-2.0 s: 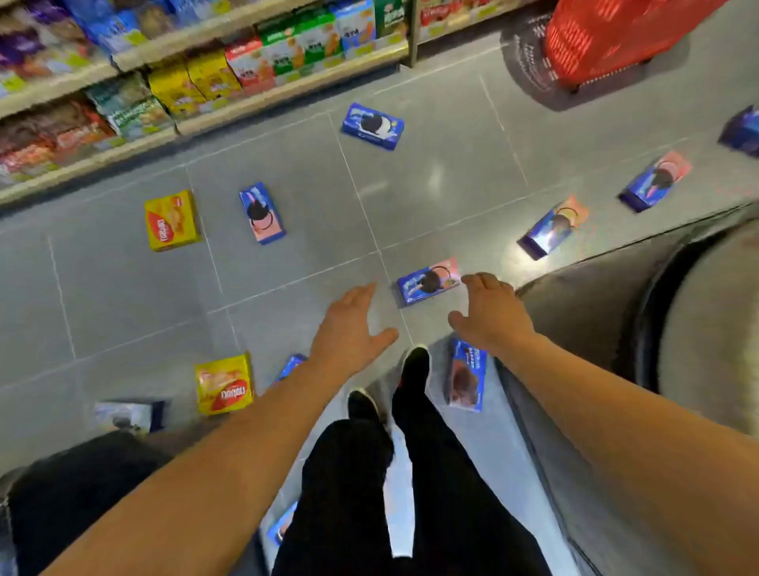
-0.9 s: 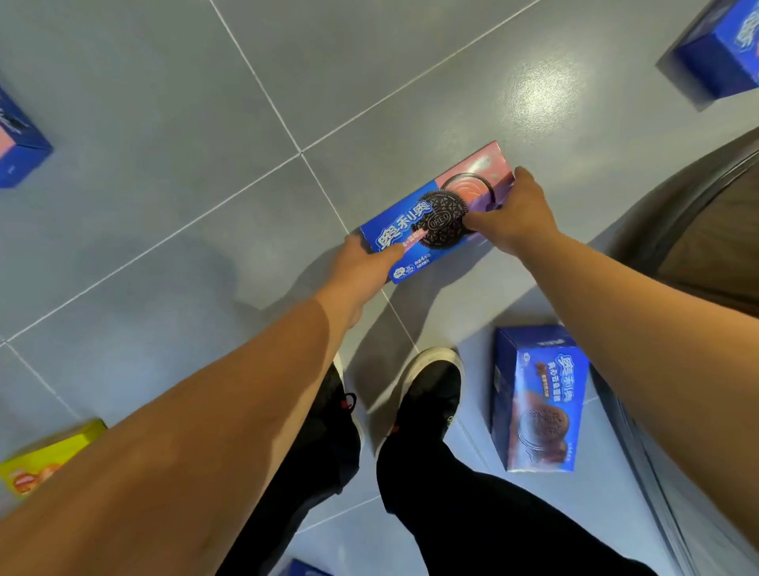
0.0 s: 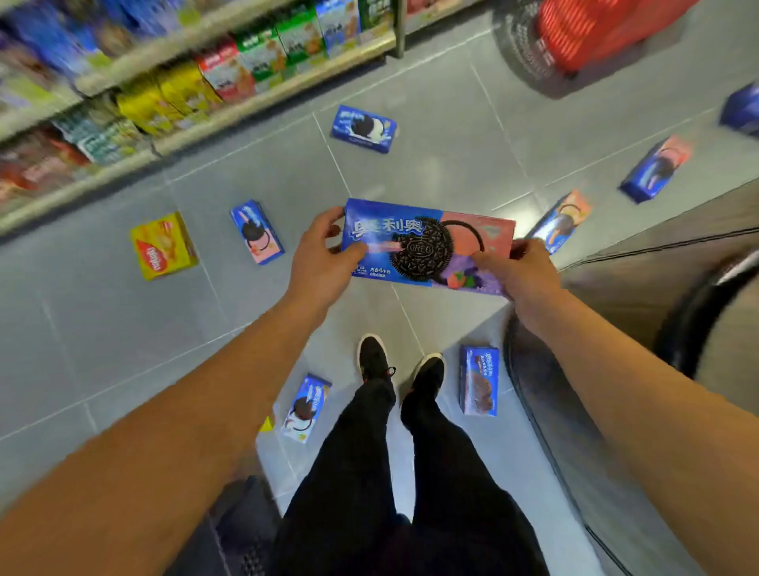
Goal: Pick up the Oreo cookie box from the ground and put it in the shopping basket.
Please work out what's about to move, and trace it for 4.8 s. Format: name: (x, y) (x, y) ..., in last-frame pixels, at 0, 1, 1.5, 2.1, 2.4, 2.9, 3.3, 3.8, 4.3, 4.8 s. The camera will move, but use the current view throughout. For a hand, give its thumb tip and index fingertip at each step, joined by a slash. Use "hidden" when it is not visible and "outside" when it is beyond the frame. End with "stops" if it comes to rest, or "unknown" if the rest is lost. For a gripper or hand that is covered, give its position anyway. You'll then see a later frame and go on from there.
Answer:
blue and pink berry Oreo box: (427, 247) outside outside outside outside outside outside outside outside outside
left hand: (363, 245)/(350, 209) outside outside outside outside outside outside outside outside outside
right hand: (465, 257)/(493, 251) outside outside outside outside outside outside outside outside outside

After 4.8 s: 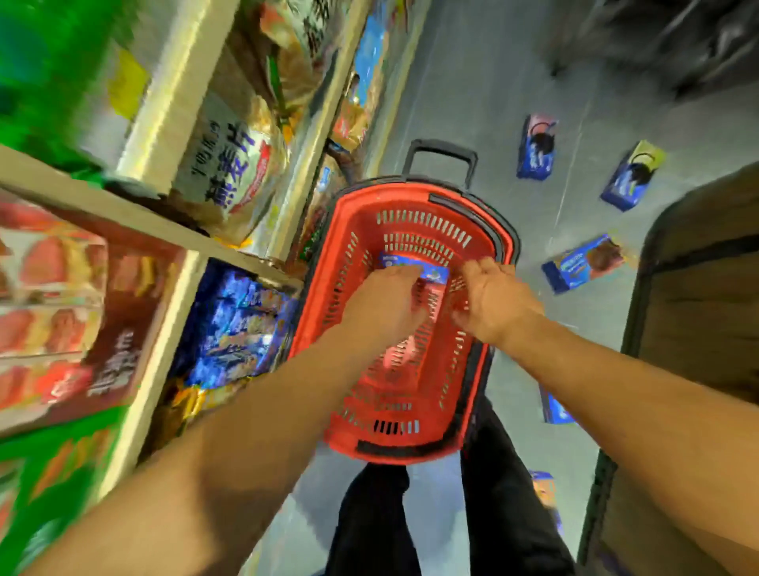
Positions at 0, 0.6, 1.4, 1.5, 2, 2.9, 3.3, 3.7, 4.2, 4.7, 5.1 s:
blue and pink Oreo box: (555, 406) (555, 406) (555, 406) (555, 406) (555, 406) (563, 402) (616, 427) outside outside (370, 538) (371, 396)
left hand: (427, 305)/(416, 273) outside/(671, 481) (691, 517)/(712, 460) (658, 479)/(683, 428) (564, 410)/(587, 380) (538, 393)/(563, 372) (582, 419)/(608, 385) (698, 497)/(736, 413) outside outside/(321, 474) (327, 413)/(335, 354)
right hand: (451, 313)/(466, 274) outside outside (701, 553)/(737, 528) (581, 442)/(603, 430) (553, 432)/(582, 409) (607, 471)/(640, 424) outside outside (464, 548)/(458, 491) (416, 436)/(422, 380)

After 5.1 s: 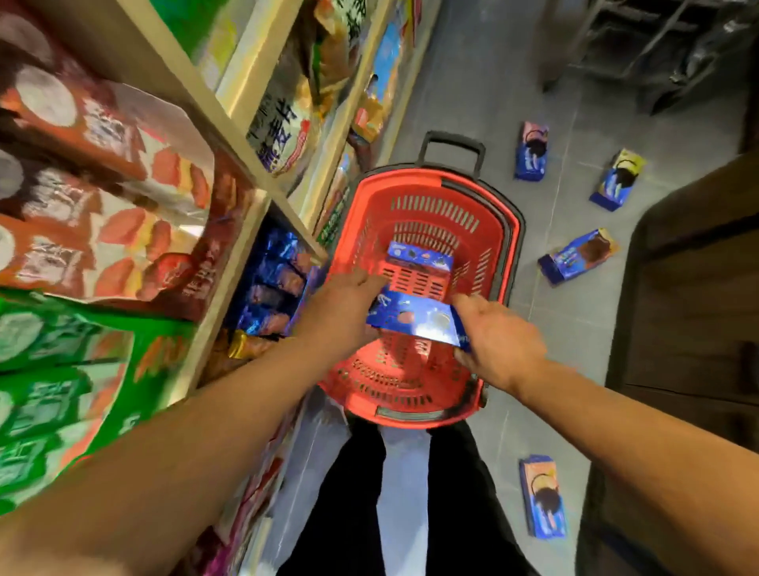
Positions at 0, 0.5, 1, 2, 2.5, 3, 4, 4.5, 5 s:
blue and pink Oreo box: (415, 317) (420, 281) (414, 271) stops
left hand: (376, 337)/(381, 290) (396, 286)/(398, 273) (394, 272)/(398, 252) (412, 287)/(408, 270) (465, 334)/(468, 298) (592, 541)/(603, 484) outside/(578, 545) (532, 507)/(535, 483) (527, 495)/(526, 475)
right hand: (453, 350)/(456, 307) (440, 298)/(442, 275) (433, 276)/(431, 259) (432, 295)/(439, 271) (515, 372)/(540, 340) outside outside (534, 540)/(550, 548) (541, 533)/(550, 537)

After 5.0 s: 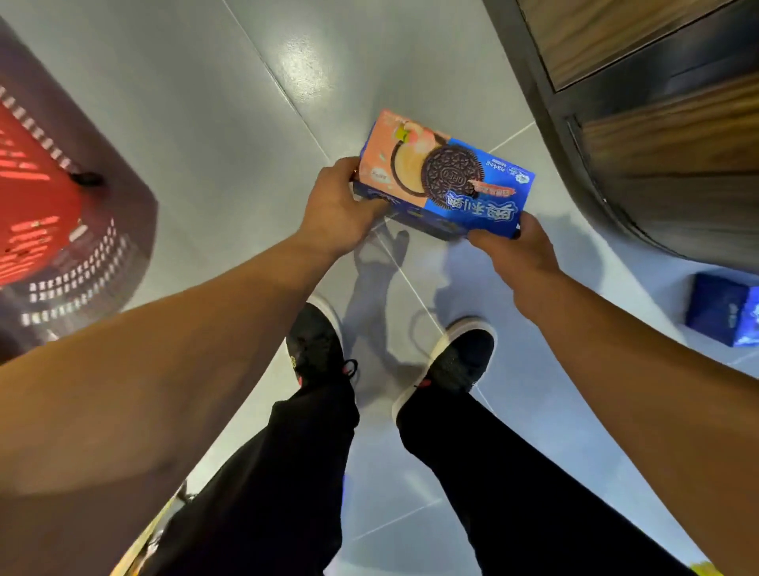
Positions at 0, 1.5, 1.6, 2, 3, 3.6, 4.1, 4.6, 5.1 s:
blue and peach Oreo box: (444, 178) hidden hidden hidden hidden outside outside outside outside

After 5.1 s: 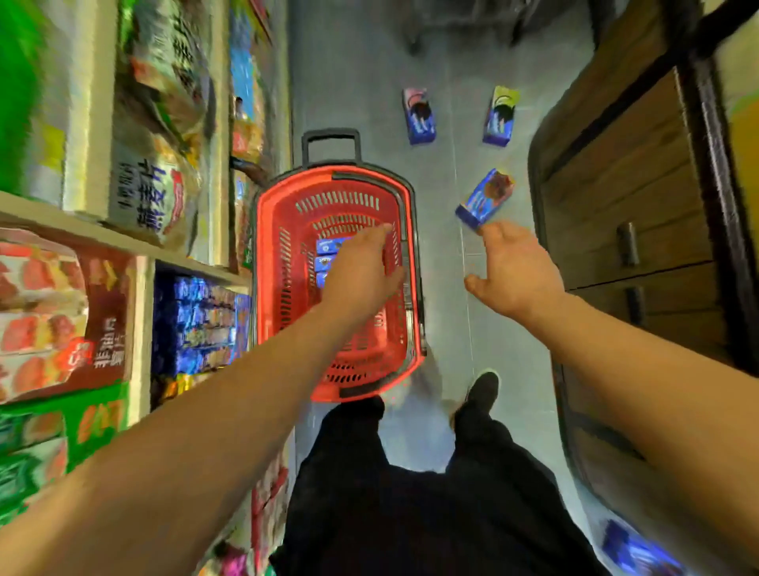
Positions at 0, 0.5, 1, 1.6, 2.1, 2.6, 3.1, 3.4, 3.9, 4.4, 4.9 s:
blue and brown chocolate Oreo box: (485, 198) (485, 198) (485, 198) (485, 198) (485, 198) (484, 200) (486, 183) (495, 135) (516, 55) (556, 120) (476, 209)
left hand: (397, 269)/(384, 231) (591, 218)/(569, 161) (597, 114)/(573, 66) (521, 95)/(500, 80) (494, 187)/(479, 161) (474, 211)/(465, 180) (472, 184)/(446, 169) (476, 146)/(452, 119) (494, 63)/(483, 10) (541, 159)/(531, 81) (462, 254)/(421, 186)
right hand: (466, 275)/(482, 229) (682, 236)/(697, 177) (668, 133)/(673, 81) (565, 101)/(560, 79) (514, 175)/(513, 155) (505, 191)/(515, 182) (506, 168)/(516, 160) (524, 122)/(535, 100) (572, 56)/outside (627, 137)/(618, 61) (554, 216)/(512, 146)

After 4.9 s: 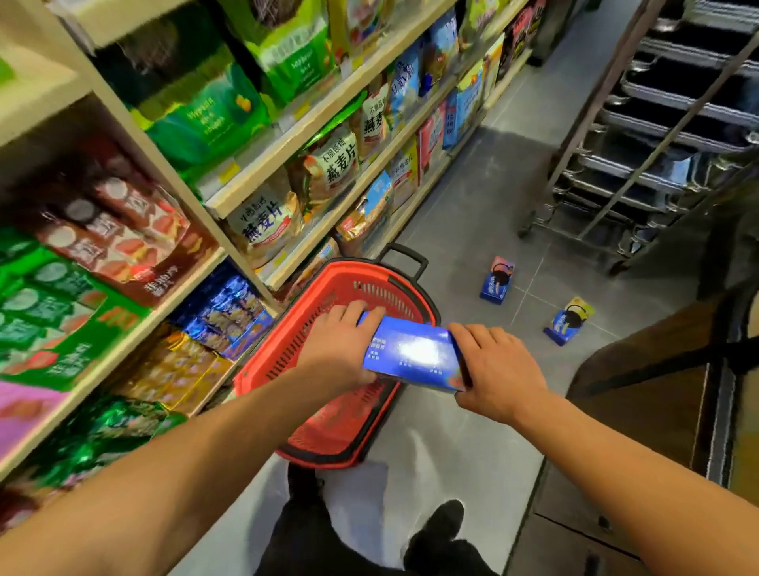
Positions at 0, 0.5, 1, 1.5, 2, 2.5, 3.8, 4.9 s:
blue and brown chocolate Oreo box: (412, 352) (312, 365) (328, 375) (343, 378) (344, 378) (356, 384) stops
left hand: (376, 372)/(378, 311) (276, 371)/(302, 325) (307, 377)/(322, 349) (325, 373)/(334, 358) (329, 377)/(337, 355) (328, 350)/(336, 331) (484, 386)/(491, 321) (559, 213)/(549, 194)
right hand: (451, 388)/(448, 323) (326, 403)/(346, 356) (344, 394)/(351, 371) (353, 393)/(360, 369) (352, 391)/(362, 369) (338, 366)/(358, 341) (568, 426)/(606, 366) (617, 225)/(625, 206)

